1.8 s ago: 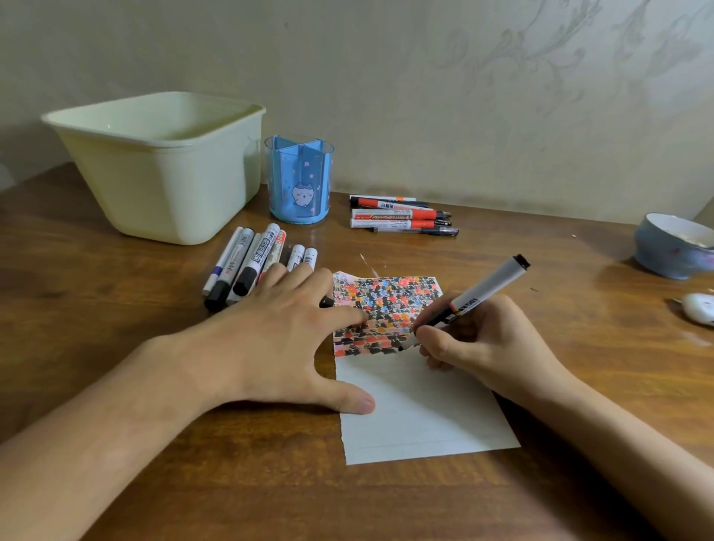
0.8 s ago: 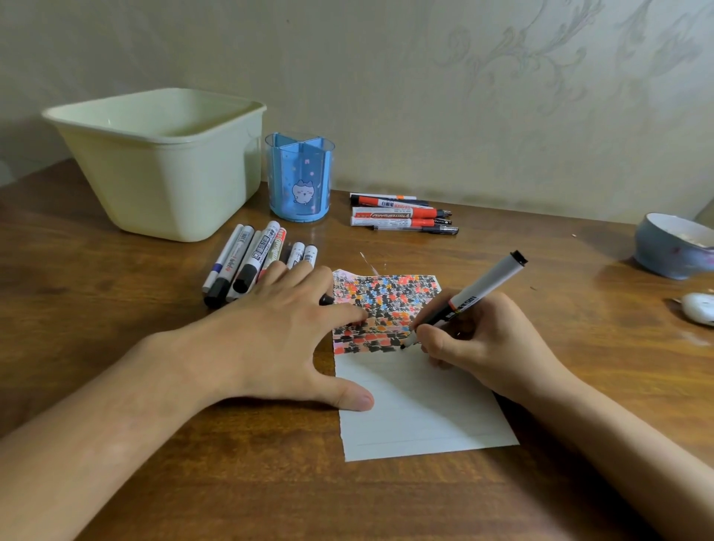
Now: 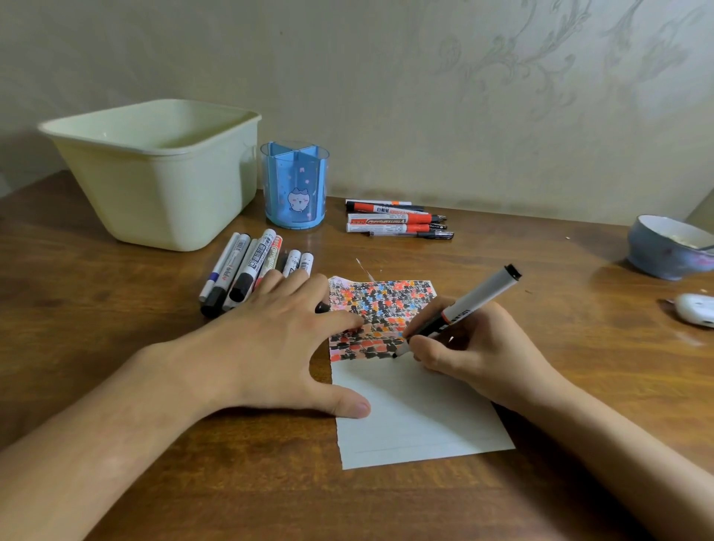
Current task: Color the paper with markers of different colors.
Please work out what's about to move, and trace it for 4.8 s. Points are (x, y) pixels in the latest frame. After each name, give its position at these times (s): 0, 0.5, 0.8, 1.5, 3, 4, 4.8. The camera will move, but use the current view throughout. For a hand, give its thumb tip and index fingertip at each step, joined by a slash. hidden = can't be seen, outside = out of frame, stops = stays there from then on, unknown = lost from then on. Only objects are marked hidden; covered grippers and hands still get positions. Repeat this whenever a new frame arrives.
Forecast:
white marker with black cap: (462, 308) (463, 307) (460, 309) (476, 296) (402, 296) (356, 243) (205, 100)
left hand: (377, 404)/(373, 306) (374, 405)/(372, 308) (375, 408)/(371, 308) (383, 371)/(382, 286) (354, 300)/(361, 281) (303, 243)/(315, 228) (259, 254)/(272, 247)
right hand: (412, 340)/(410, 339) (413, 339)/(410, 337) (410, 338)/(409, 335) (425, 316)/(433, 301) (434, 316)/(415, 292) (418, 257)/(403, 246) (255, 82)/(244, 86)

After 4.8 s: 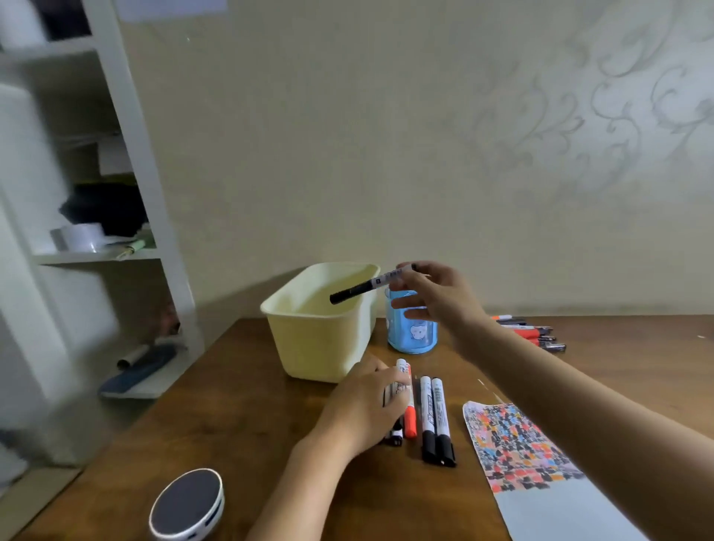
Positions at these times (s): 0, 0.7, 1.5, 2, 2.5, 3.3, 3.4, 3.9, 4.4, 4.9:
clear gel pen with black grip: (547, 347) (547, 347) (547, 347) (525, 352) (537, 365) (622, 423) (637, 428) (653, 452) (633, 461) (652, 445)
left hand: (407, 387)/(413, 379) (426, 399)/(424, 384) (532, 510)/(495, 415) (524, 517)/(493, 417) (522, 518)/(493, 420) (525, 516)/(487, 414) (524, 511)/(487, 414) (545, 469)/(543, 455) (541, 466)/(534, 468) (485, 424)/(499, 429)
right hand: (402, 271)/(394, 273) (394, 280)/(386, 278) (554, 373)/(538, 345) (542, 361)/(529, 338) (544, 359)/(537, 353) (561, 421)/(559, 423) (560, 428)/(569, 431) (561, 435)/(569, 445) (557, 436)/(535, 456) (582, 437)/(561, 442)

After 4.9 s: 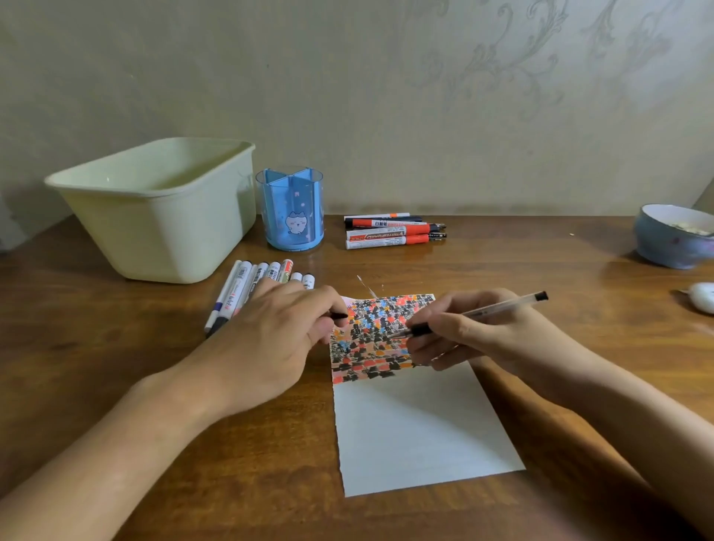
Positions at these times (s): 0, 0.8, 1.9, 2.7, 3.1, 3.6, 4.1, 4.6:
left hand: (335, 316)/(352, 321) (372, 419)/(374, 331) stops
right hand: (433, 323)/(415, 330) (412, 349)/(413, 354) (410, 353)/(410, 357) (408, 353)/(407, 360) (411, 350)/(411, 357) (407, 355)/(407, 358) (407, 352)/(407, 356) (412, 351)/(414, 356)

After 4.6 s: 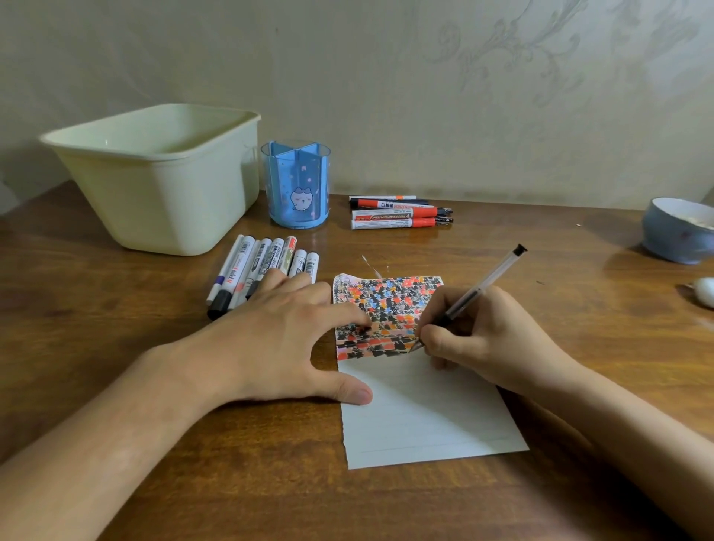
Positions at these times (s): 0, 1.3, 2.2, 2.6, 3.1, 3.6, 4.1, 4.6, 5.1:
clear gel pen with black grip: (470, 296) (446, 280) (403, 299) (362, 276) (257, 251) (255, 261) (254, 271) stops
red whiteboard marker: (394, 213) (394, 213) (394, 213) (394, 213) (394, 213) (394, 213) (394, 213) (390, 215) (431, 238)
left hand: (377, 397)/(378, 315) (359, 304)/(352, 286) (370, 310)/(362, 297) (348, 289)/(351, 271) (261, 256)/(260, 263) (348, 296)/(348, 269) (381, 402)/(375, 303) (372, 396)/(371, 297) (375, 372)/(370, 275)
right hand: (419, 331)/(421, 336) (449, 263)/(447, 274) (427, 298)/(415, 307) (437, 291)/(425, 250) (445, 284)/(423, 273) (446, 285)/(424, 281) (426, 250)/(420, 219) (409, 216)/(401, 201) (427, 257)/(430, 248)

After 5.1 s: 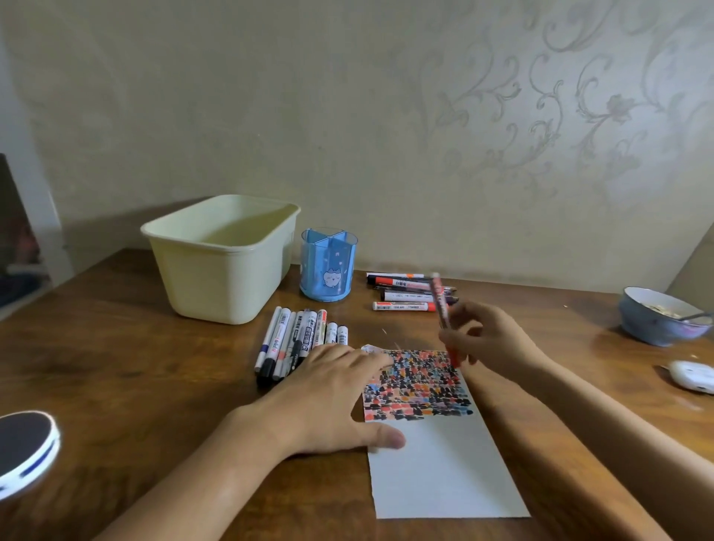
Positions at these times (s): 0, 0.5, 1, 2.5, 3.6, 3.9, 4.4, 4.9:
red whiteboard marker: (445, 319) (467, 387) (474, 394) (484, 380) stops
left hand: (409, 438)/(398, 350) (414, 399)/(426, 385) (430, 397)/(410, 415) (412, 454)/(402, 376) stops
right hand: (443, 335)/(445, 327) (444, 382)/(447, 380) (453, 378)/(453, 397) (446, 400)/(449, 400) (446, 399)/(448, 397) (445, 401)/(448, 400) stops

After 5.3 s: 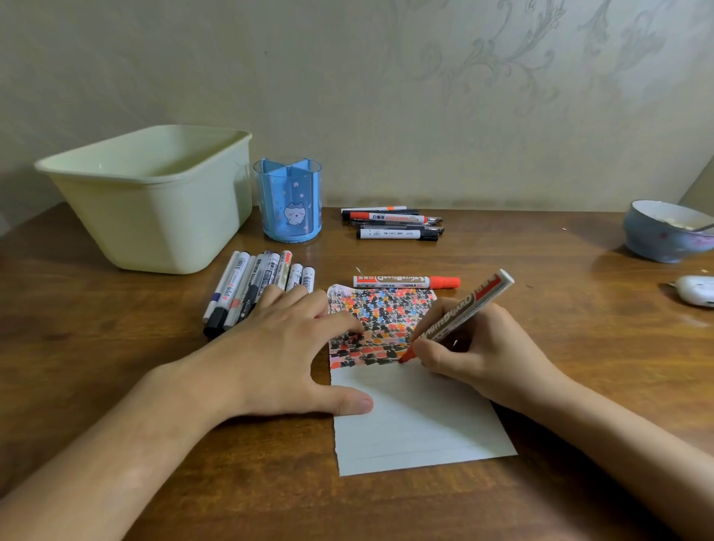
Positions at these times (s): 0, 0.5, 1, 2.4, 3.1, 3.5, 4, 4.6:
red whiteboard marker: (457, 316) (460, 315) (463, 312) (450, 291) (406, 312) (402, 313) (409, 310) (391, 327)
left hand: (380, 398)/(372, 317) (379, 399)/(372, 315) (380, 398)/(373, 317) (354, 305)/(373, 236) (372, 330)/(376, 297) (374, 319)/(371, 297) (382, 320)/(370, 312) (380, 357)/(398, 306)
right hand: (413, 343)/(416, 343) (416, 341)/(421, 343) (417, 341)/(424, 343) (453, 293)/(445, 291) (428, 319)/(418, 307) (418, 331)/(400, 298) (423, 319)/(406, 295) (415, 327)/(400, 288)

